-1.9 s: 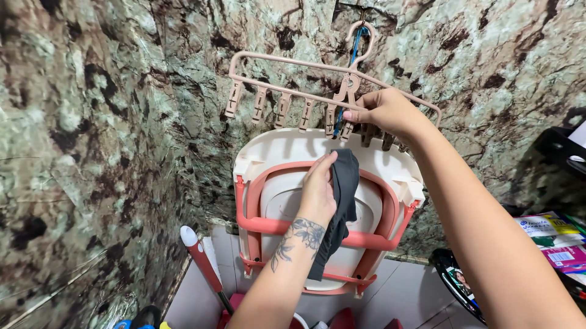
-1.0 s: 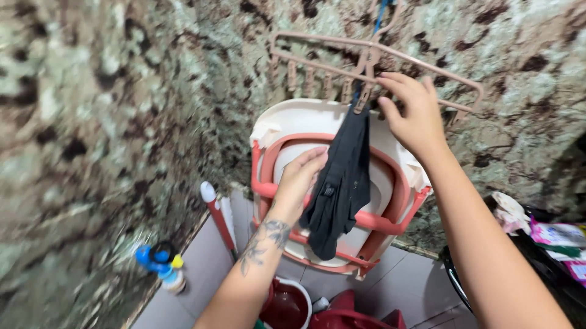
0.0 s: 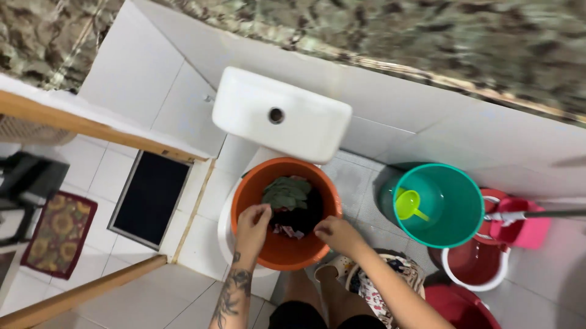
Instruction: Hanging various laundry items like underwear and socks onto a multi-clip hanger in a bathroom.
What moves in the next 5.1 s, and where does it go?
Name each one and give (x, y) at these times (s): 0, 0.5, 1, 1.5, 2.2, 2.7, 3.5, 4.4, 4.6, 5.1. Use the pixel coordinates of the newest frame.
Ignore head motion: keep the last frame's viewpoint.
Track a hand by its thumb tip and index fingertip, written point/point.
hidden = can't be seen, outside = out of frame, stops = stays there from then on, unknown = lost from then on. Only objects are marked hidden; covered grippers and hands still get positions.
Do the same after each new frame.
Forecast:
green underwear: (287, 193) (283, 190) (265, 208) (325, 225) outside outside hidden hidden hidden hidden
left hand: (270, 209)/(271, 209) (248, 219)/(249, 219) (254, 196)/(273, 201) (305, 237)/(319, 211) outside unknown
right hand: (319, 233)/(318, 229) (291, 200)/(293, 198) (279, 251)/(274, 247) (372, 204)/(371, 179) outside outside unknown

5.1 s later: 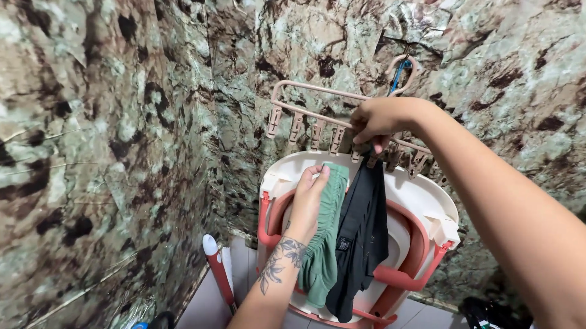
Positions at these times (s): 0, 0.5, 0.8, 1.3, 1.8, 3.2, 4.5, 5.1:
green underwear: (323, 238) (338, 232) (335, 233) (337, 216) stops
left hand: (325, 170)/(328, 170) (340, 156)/(344, 152) (333, 161)/(337, 154) outside unknown
right hand: (358, 142)/(360, 140) (353, 142)/(358, 136) (349, 144)/(349, 129) (315, 322)/(302, 313) outside unknown

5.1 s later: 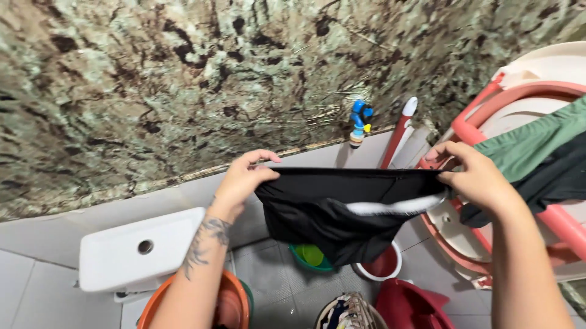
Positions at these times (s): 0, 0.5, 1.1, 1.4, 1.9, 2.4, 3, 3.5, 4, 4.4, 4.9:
dark gray underwear: (549, 178) (549, 178) (549, 178) (549, 178) (549, 178) (549, 178) (549, 178) (549, 178) (549, 178) outside outside
green underwear: (526, 146) (526, 146) (526, 146) (526, 146) (526, 146) (526, 146) (546, 40) (566, 25) outside stops
black underwear with white trim: (343, 210) (396, 151) (534, 151) (529, 119) (521, 95) (531, 104) (510, 80) (522, 82) (521, 81) (544, 119) (564, 130)
left hand: (275, 177)/(276, 164) (355, 73)/(367, 75) (439, 48)/(438, 59) (540, 84)/(544, 68) outside outside (581, 35)/outside outside outside outside outside
right hand: (441, 179)/(430, 162) (507, 197)/(467, 177) outside (582, 118)/outside outside outside outside outside outside outside outside

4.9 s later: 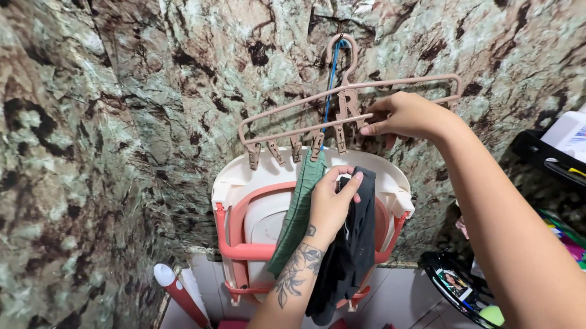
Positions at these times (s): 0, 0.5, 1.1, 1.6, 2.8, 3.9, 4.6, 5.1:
dark gray underwear: (361, 233) (385, 233) (375, 221) (359, 240) stops
black underwear with white trim: (335, 260) (363, 270) (361, 253) (345, 250) (341, 239) (333, 246) (310, 248) (319, 230)
pink multi-clip hanger: (348, 110) (337, 111) (336, 112) (334, 110) (329, 111) stops
left hand: (361, 178)/(359, 175) (378, 168)/(376, 168) (361, 160)/(361, 160) (334, 161)/(337, 162) (332, 163)/(333, 161) (295, 165)/(316, 165) (315, 180)/(318, 174) (315, 162)/(315, 160)
right hand: (364, 135)/(371, 115) (367, 136)/(374, 136) (365, 132)/(369, 133) (357, 138)/(363, 121) (333, 133)/(343, 135) (316, 188)/(329, 183) (318, 156)/(311, 152) (314, 135)/(311, 133)

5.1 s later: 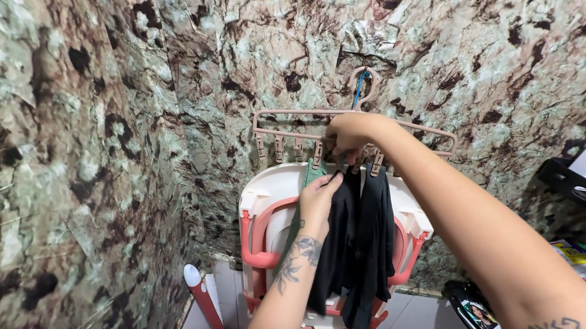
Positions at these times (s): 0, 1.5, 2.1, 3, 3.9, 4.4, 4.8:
black underwear with white trim: (341, 242) (315, 223) stops
left hand: (340, 178)/(340, 176) (328, 239)/(313, 210) outside unknown
right hand: (339, 153)/(337, 151) (375, 224)/(363, 207) outside outside unknown

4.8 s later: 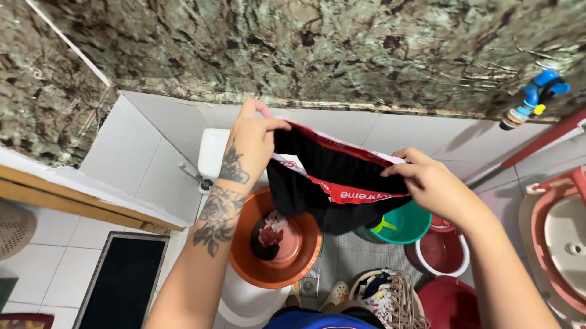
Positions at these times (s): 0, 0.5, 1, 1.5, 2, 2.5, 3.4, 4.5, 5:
black boxer briefs with red Supreme waistband: (334, 183) (403, 164) (557, 228) outside outside outside outside hidden hidden
left hand: (270, 133)/(285, 132) (325, 107)/(337, 111) (473, 152)/(475, 140) outside outside outside outside (252, 222)/(258, 222) (254, 260)/(259, 261)
right hand: (413, 184)/(388, 175) (497, 181)/(513, 176) outside outside outside outside unknown

